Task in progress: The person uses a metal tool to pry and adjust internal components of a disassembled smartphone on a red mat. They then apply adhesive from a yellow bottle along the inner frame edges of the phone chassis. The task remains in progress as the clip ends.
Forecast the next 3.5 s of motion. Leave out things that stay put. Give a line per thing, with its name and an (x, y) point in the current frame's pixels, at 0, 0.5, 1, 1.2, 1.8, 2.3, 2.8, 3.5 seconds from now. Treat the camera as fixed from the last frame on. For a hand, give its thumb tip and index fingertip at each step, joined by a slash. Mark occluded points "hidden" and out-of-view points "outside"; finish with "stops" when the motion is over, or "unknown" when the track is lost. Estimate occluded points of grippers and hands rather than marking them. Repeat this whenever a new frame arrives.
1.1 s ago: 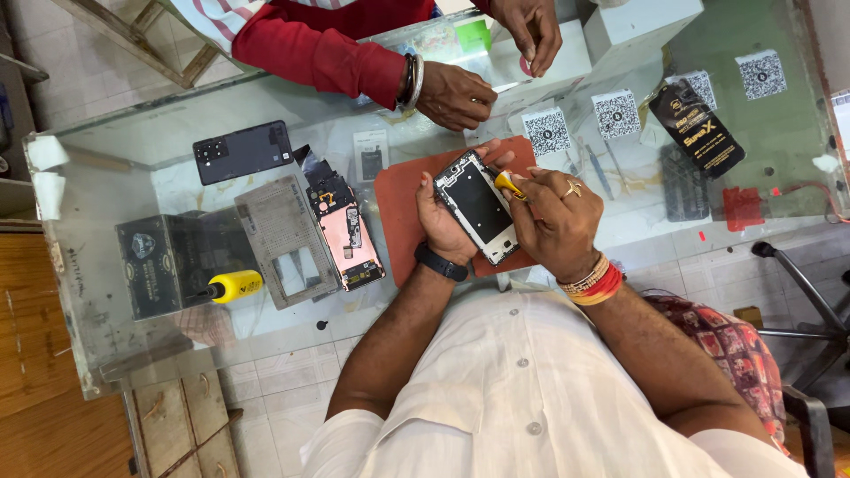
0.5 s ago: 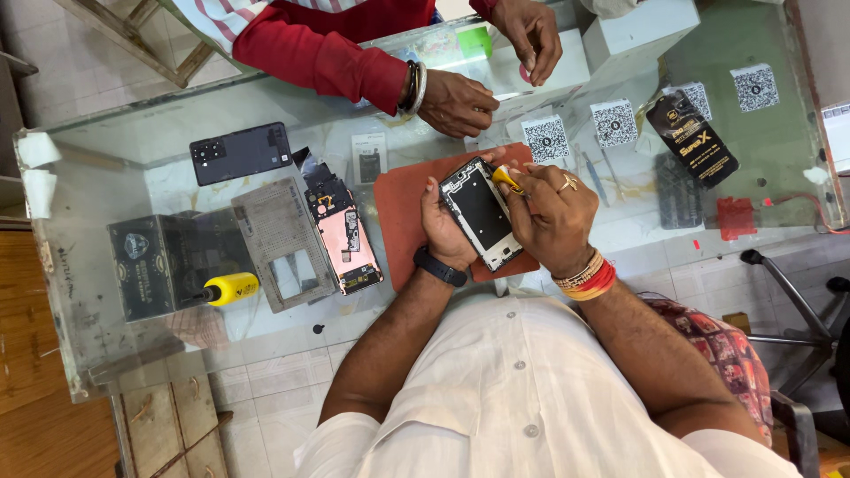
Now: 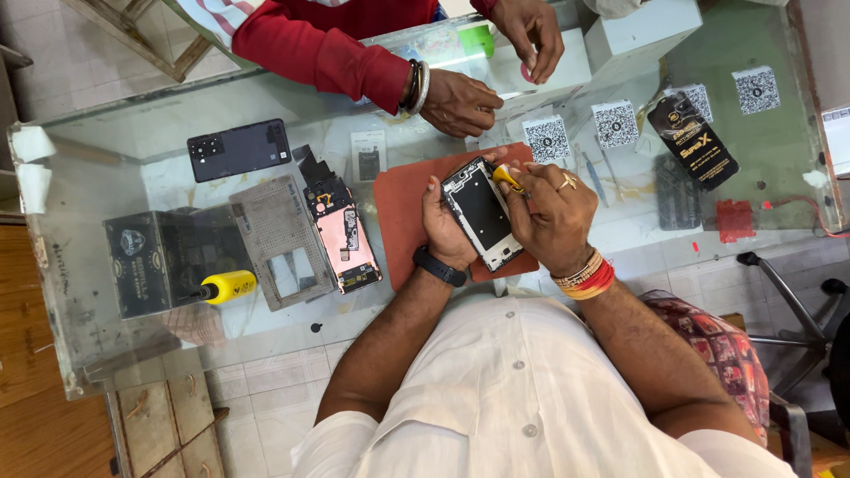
small yellow adhesive tube: (507, 179) (503, 178) (509, 177) (506, 179) (509, 182) (509, 186) (510, 189) (513, 197)
right hand: (508, 183)/(513, 171) (505, 184)/(510, 172) (510, 181)/(515, 171) (509, 184)/(515, 174) (512, 188)/(517, 177) (513, 191)/(516, 181) (516, 197)/(518, 183) (519, 204)/(519, 191)

